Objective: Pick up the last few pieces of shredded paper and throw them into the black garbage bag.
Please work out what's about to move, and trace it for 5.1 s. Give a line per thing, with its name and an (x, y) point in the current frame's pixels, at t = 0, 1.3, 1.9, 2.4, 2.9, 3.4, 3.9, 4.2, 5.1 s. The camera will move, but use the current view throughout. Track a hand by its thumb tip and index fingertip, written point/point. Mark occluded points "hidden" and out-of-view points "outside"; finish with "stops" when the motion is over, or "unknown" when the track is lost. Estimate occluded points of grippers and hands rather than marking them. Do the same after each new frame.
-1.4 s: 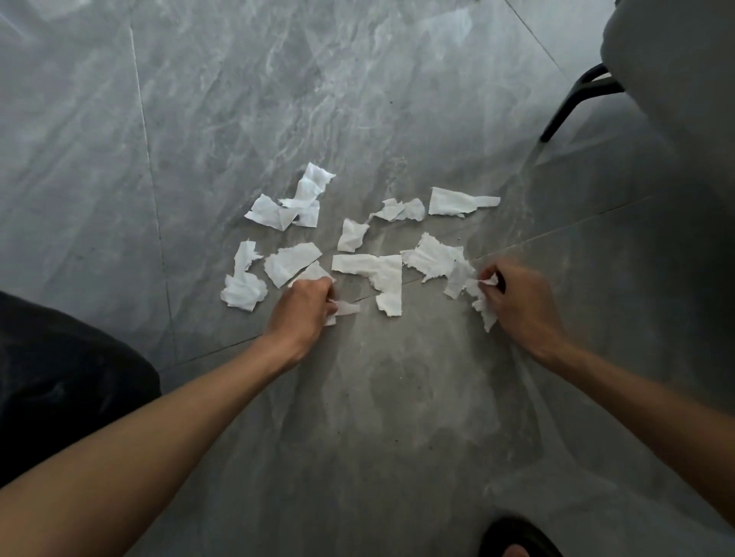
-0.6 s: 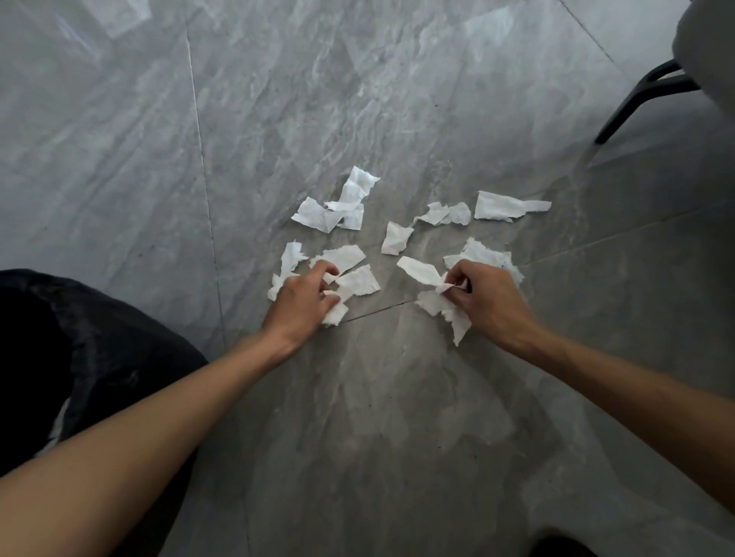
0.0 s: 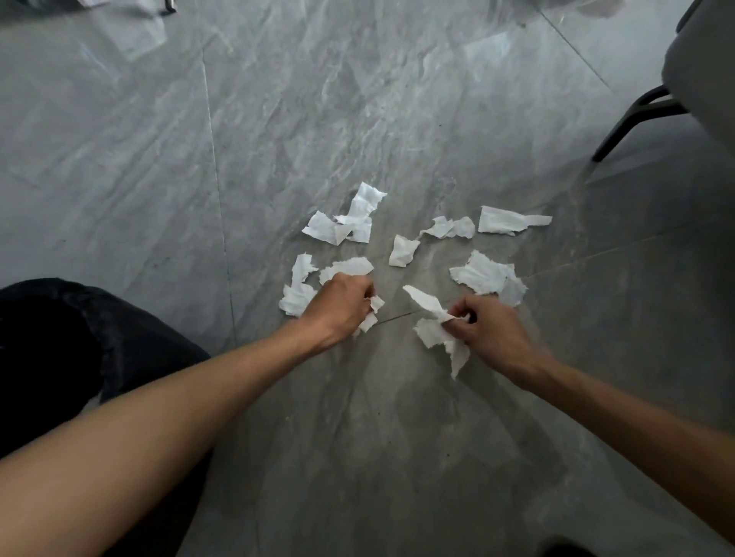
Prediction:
L-shaped white paper piece: (430, 306) (27, 389) hidden hidden hidden hidden hidden hidden hidden
large jagged paper piece: (488, 277) (488, 277) (488, 277) (481, 285) (502, 285) (482, 319) (445, 315) (454, 304) (412, 315)
small rectangular paper piece: (403, 250) (403, 250) (403, 250) (403, 250) (403, 250) (403, 250) (408, 245) (412, 254) (342, 260)
left hand: (361, 301)/(367, 303) outside (340, 275)/(352, 260) (449, 340)/(444, 313) (436, 318)/(427, 311) (424, 321)/(420, 309) (411, 265)/(410, 260) (412, 262)/(410, 258) (325, 264)/(329, 258)
right hand: (444, 317)/(447, 322) (41, 341)/(41, 329) (443, 286)/(440, 275) (495, 295)/(489, 293) (506, 287)/(504, 283) (490, 315)/(494, 313) (448, 301)/(445, 291) (461, 291)/(464, 287) (408, 305)/(410, 303)

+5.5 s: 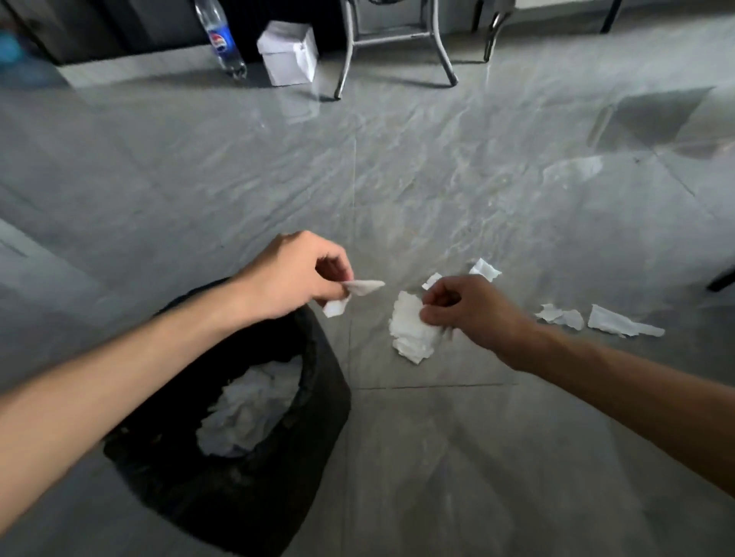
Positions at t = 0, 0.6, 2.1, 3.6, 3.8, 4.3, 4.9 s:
large jagged paper piece: (411, 319) (226, 374) hidden hidden hidden hidden hidden
small rectangular paper piece: (354, 292) (184, 432) hidden hidden hidden hidden hidden
lobed crumpled paper piece: (413, 350) (413, 350) (423, 329) hidden hidden hidden hidden
twisted white paper scrap: (560, 316) hidden (491, 286) (225, 219) (228, 283) hidden hidden
long creased paper strip: (485, 270) (485, 270) (476, 287) (190, 270) (209, 323) hidden hidden
left hand: (336, 305)/(338, 301) (193, 347)/(226, 326) (416, 336)/(421, 335) (206, 361)/(218, 351) (182, 337)/(192, 327) (337, 260)/(345, 251) (511, 332)/(514, 319)
right hand: (415, 315)/(416, 309) (262, 350)/(255, 331) (485, 277)/(481, 274) (182, 203)/(177, 211) (218, 289)/(212, 297) (386, 273)/(373, 276) (609, 327)/(615, 303)

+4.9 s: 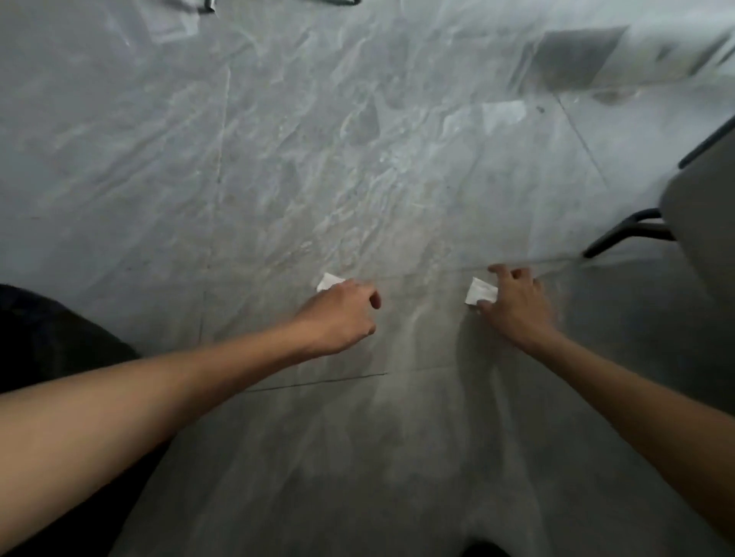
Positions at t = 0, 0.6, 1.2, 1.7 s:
squarish creased paper piece: (330, 281) (343, 315) outside hidden
tapered white paper strip: (481, 293) (426, 325) (129, 276) outside
left hand: (368, 323)/(376, 306) (339, 306)/(340, 304) outside outside
right hand: (480, 304)/(490, 276) (427, 316)/(423, 315) (140, 269)/(116, 272) outside

